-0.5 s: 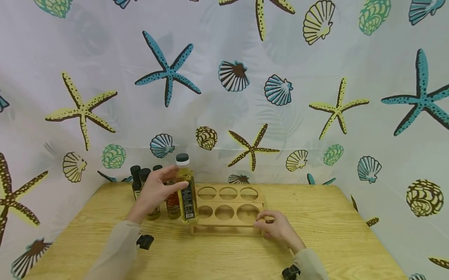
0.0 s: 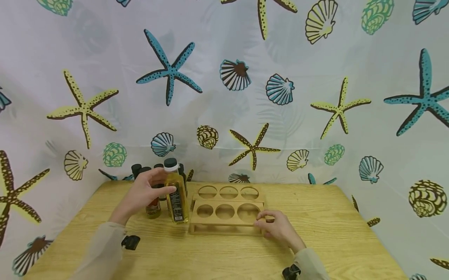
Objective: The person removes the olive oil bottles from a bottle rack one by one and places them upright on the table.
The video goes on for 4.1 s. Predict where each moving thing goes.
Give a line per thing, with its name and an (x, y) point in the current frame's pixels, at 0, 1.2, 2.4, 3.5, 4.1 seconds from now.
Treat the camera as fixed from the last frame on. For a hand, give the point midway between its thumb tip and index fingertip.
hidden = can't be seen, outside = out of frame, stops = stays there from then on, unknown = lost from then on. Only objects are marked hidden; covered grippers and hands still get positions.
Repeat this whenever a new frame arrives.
yellow olive oil bottle with black and white cap: (175, 193) (144, 204) (124, 196) stops
left hand: (167, 175) (137, 185) (117, 179) (116, 178) (116, 174)

